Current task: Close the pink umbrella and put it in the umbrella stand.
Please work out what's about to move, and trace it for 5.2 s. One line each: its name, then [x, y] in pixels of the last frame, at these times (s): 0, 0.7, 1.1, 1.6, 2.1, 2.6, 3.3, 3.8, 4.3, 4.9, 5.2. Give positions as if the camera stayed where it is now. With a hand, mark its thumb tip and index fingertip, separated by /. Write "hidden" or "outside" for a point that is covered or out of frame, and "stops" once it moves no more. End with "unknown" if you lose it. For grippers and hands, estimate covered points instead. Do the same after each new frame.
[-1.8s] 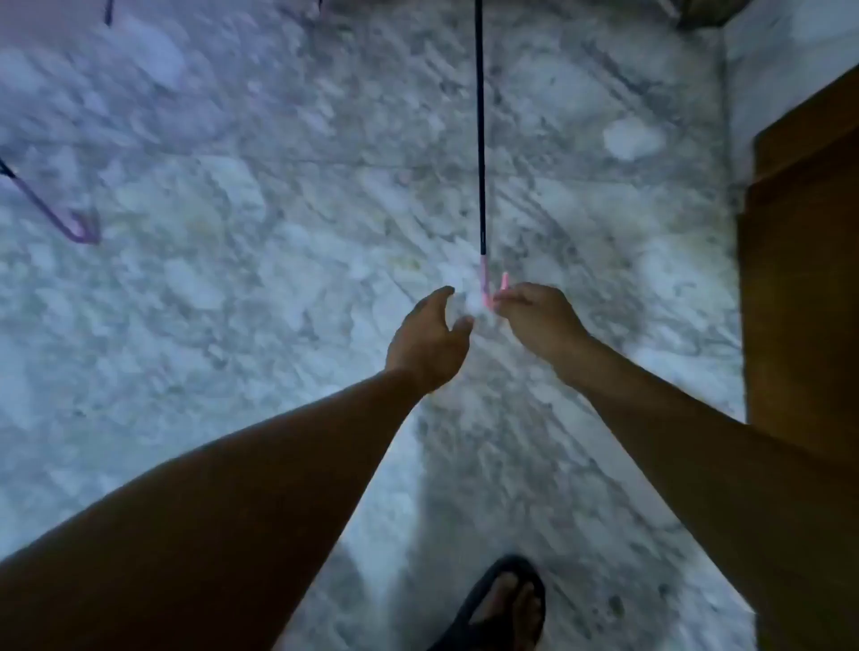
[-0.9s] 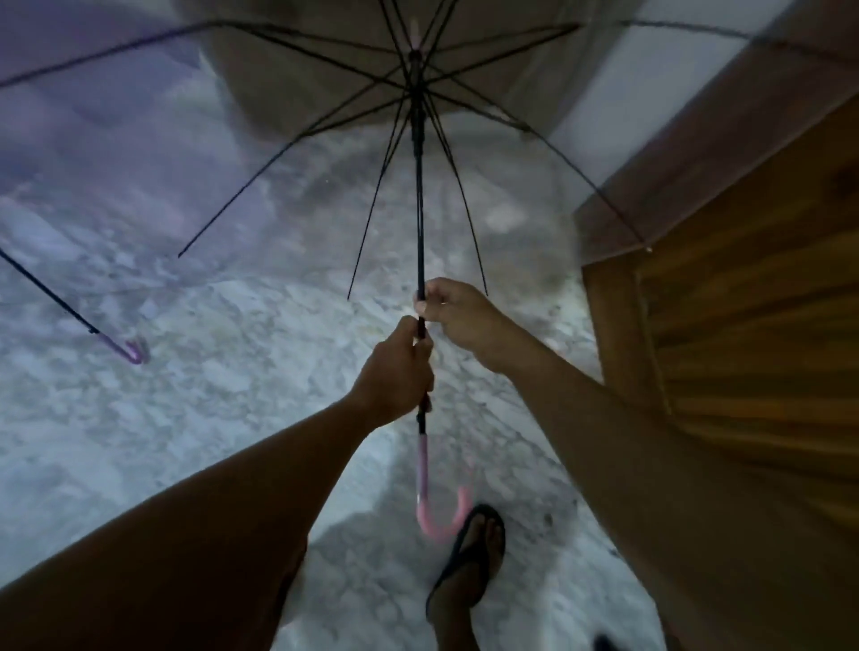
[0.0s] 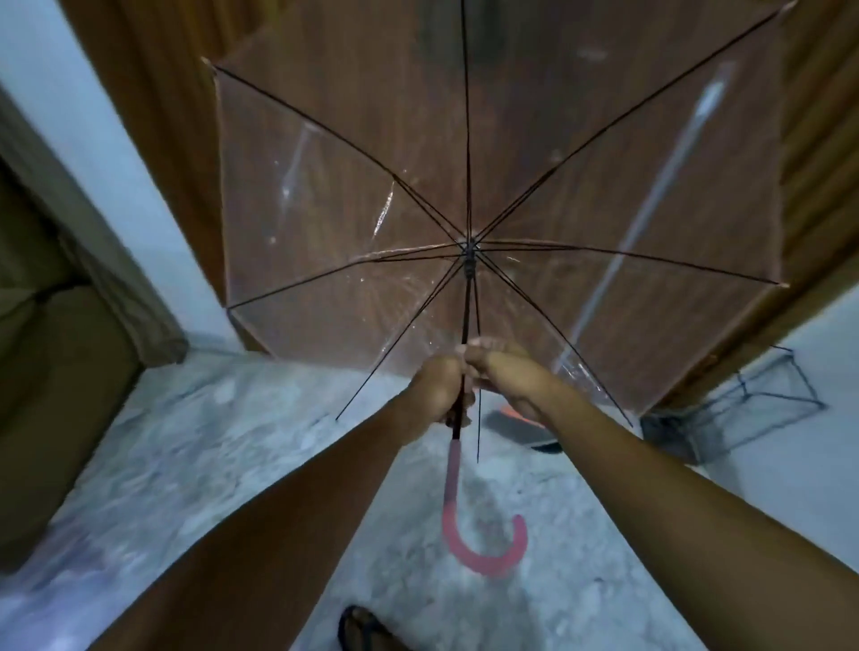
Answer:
pink translucent umbrella: [470, 262] hidden outside outside outside outside outside outside outside outside outside
left hand: [463, 372]/[474, 385] outside outside outside outside outside outside outside outside outside outside
right hand: [451, 355]/[461, 360] outside outside outside outside outside outside outside outside outside outside

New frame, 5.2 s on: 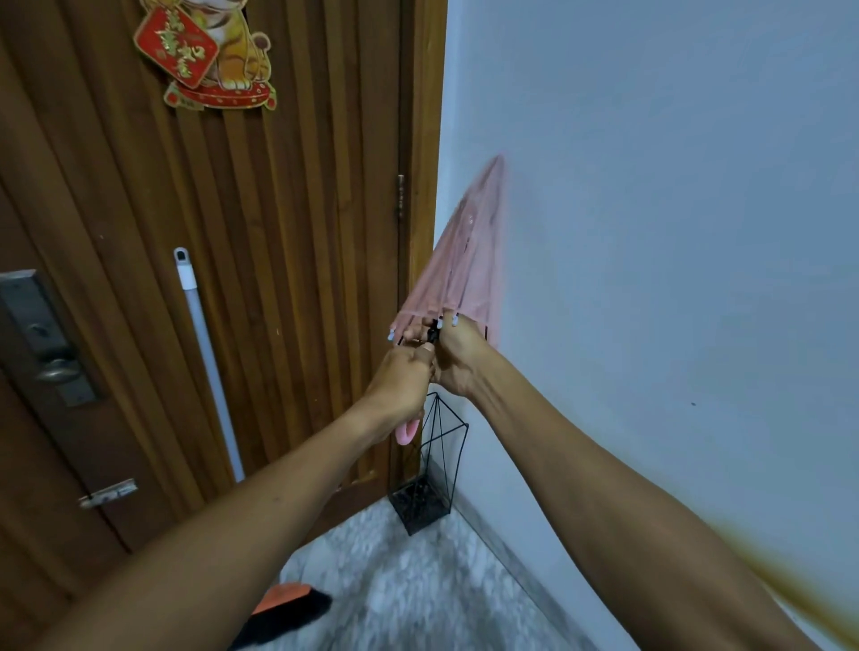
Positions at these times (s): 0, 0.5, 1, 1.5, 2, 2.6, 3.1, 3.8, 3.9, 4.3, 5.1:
pink translucent umbrella: [456, 268] [409, 272] [480, 231] [428, 230] [413, 251] [436, 259] [393, 266] [386, 361] [398, 365] [427, 354] [446, 347]
left hand: [423, 340]/[437, 376] [388, 333]/[402, 361] [465, 335]/[444, 382] [433, 247]/[393, 263] [450, 263]/[452, 274] [461, 254]/[447, 276] [404, 299]/[425, 253] [430, 357]/[423, 343] [442, 349]/[438, 333] [469, 336]/[482, 335] [497, 298]/[498, 278]
right hand: [430, 320]/[404, 330] [444, 338]/[431, 358] [444, 260]/[465, 267] [443, 295]/[442, 298] [448, 313]/[435, 252] [469, 324]/[456, 289] [506, 313]/[461, 298] [518, 179]/[513, 182] [515, 197]/[532, 193] [445, 248]/[452, 243] [461, 208]/[473, 212]

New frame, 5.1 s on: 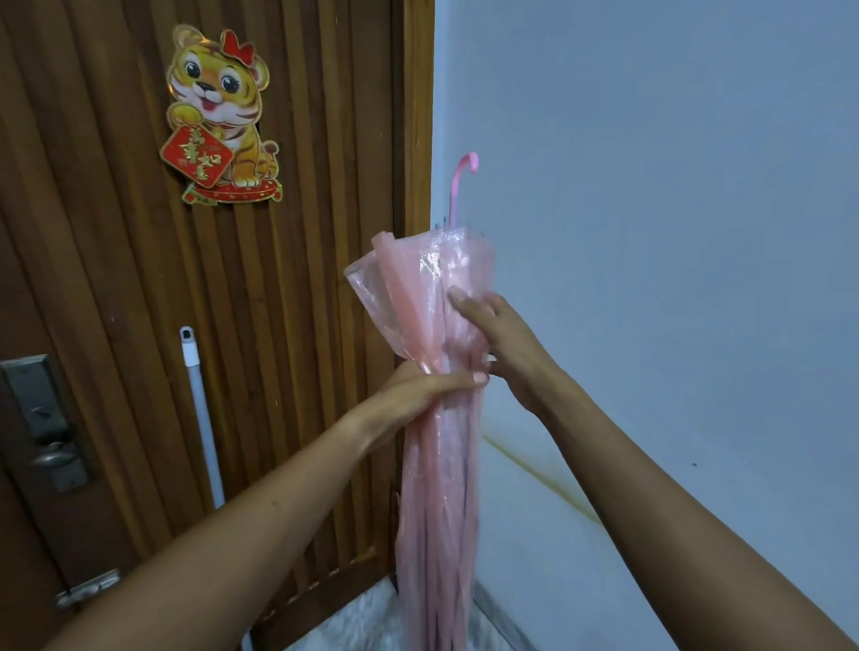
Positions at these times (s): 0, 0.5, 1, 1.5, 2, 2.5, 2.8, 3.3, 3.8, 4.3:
pink translucent umbrella: [440, 423] [449, 421] [453, 417] [444, 427] [446, 427] [444, 423] [444, 424] [464, 423] [475, 426] [442, 431]
left hand: [486, 375]/[486, 354] [453, 343]/[462, 341] [458, 335]/[466, 330] [422, 341]/[453, 352] [441, 357]/[463, 365] [418, 345]/[444, 359] [430, 346]/[459, 357] [471, 373]/[457, 352] [465, 370]/[481, 375] [424, 346]/[455, 351]
right hand: [448, 296]/[461, 295] [491, 327]/[474, 316] [456, 319]/[470, 304] [489, 313]/[487, 310] [463, 331]/[479, 295] [489, 313]/[537, 279] [447, 330]/[524, 272] [483, 307]/[488, 290] [479, 305]/[517, 289] [478, 290]/[497, 272]

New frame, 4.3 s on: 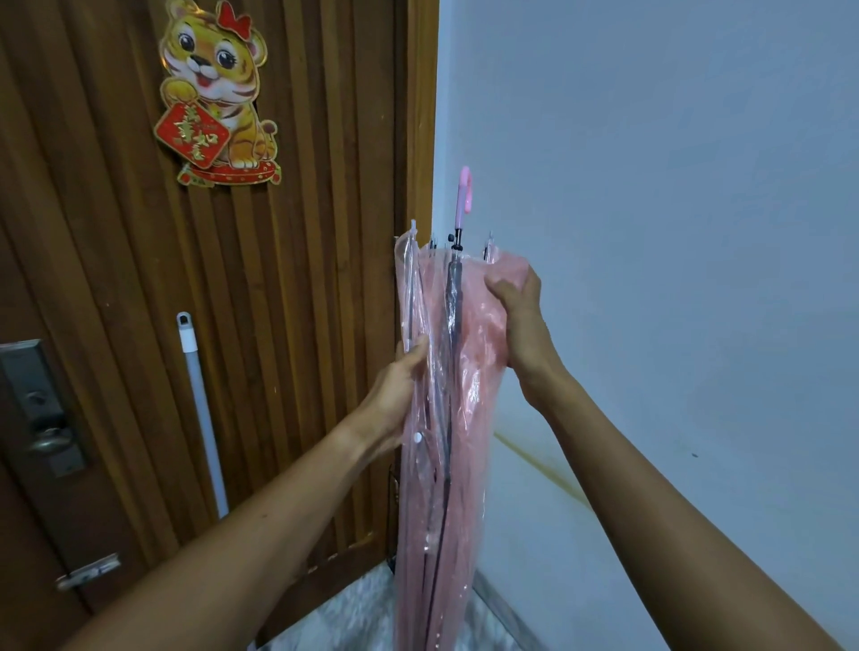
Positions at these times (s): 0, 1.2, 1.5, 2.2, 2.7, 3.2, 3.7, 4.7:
pink translucent umbrella: [447, 423] [426, 375] [416, 370] [402, 389] [411, 388] [415, 391] [413, 399] [419, 391]
left hand: [429, 336]/[461, 341] [419, 298]/[416, 307] [419, 298]/[405, 302] [416, 332]/[408, 322] [433, 336]/[434, 318] [441, 334]/[425, 319] [440, 337]/[416, 329] [427, 322]/[462, 332]
right hand: [486, 278]/[505, 260] [429, 367]/[435, 375] [427, 385]/[423, 369] [518, 292]/[531, 287] [449, 313]/[448, 316] [440, 327]/[439, 330] [435, 352]/[442, 353] [433, 326]/[430, 317]

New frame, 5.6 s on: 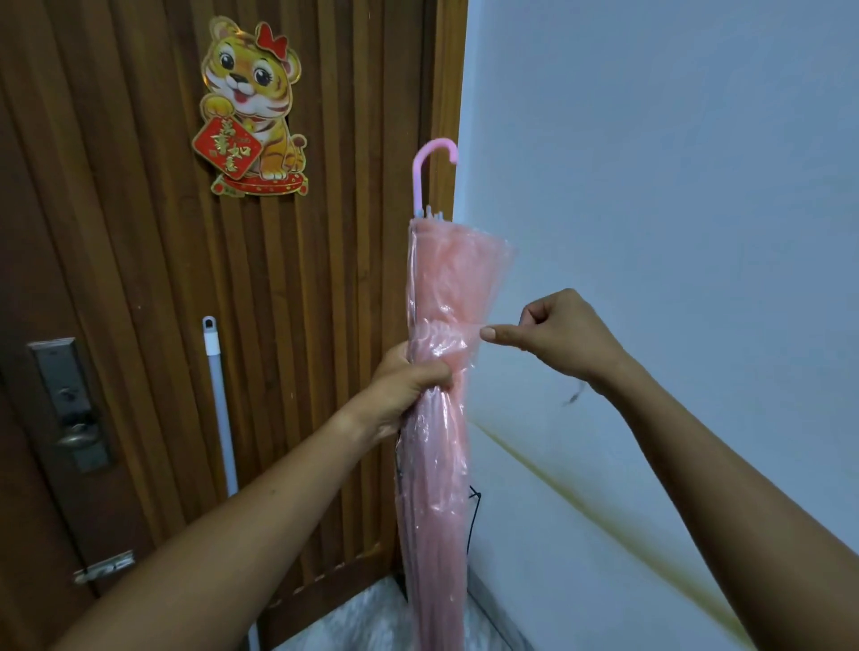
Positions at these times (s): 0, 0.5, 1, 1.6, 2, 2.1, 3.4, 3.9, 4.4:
pink translucent umbrella: [436, 403] [436, 403] [436, 390] [460, 378] [468, 383] [458, 384] [447, 378] [452, 374] [455, 361]
left hand: [452, 387]/[464, 358] [459, 378]/[507, 374] [471, 384]/[469, 375] [478, 386]/[513, 386] [533, 385]/[493, 330] [516, 374]/[482, 329] [484, 382]/[475, 374] [473, 386]/[494, 385] [483, 379]/[452, 316]
right hand: [480, 331]/[539, 347] [479, 323]/[483, 334] [450, 326]/[499, 352] [491, 318]/[514, 343] [482, 313]/[502, 336] [472, 314]/[494, 339] [486, 304]/[513, 337] [488, 312]/[540, 326] [462, 329]/[487, 337]

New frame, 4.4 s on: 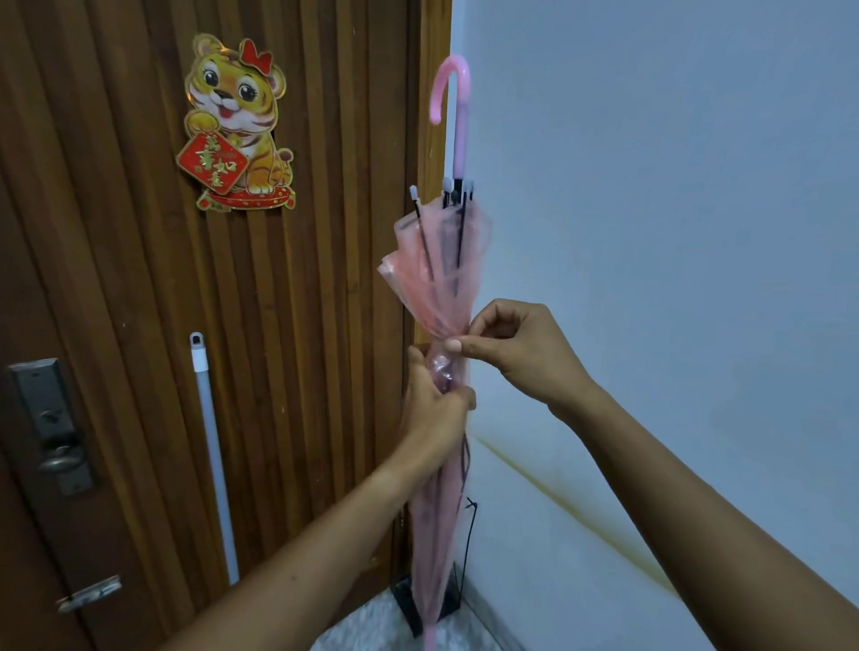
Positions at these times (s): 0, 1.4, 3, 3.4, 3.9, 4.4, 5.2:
pink translucent umbrella: [443, 376] [466, 390] [450, 384] [452, 379] [446, 422] [435, 490] [441, 499]
left hand: [472, 394]/[440, 330] [477, 332]/[516, 364] [427, 351]/[436, 357] [435, 360]/[436, 352] [438, 393]/[443, 393] [428, 456]/[429, 465] [427, 473]/[422, 472]
right hand: [449, 344]/[475, 351] [503, 348]/[513, 348] [446, 365]/[447, 362] [436, 368]/[442, 354] [445, 403]/[445, 400] [437, 465]/[440, 462] [440, 474]/[452, 469]

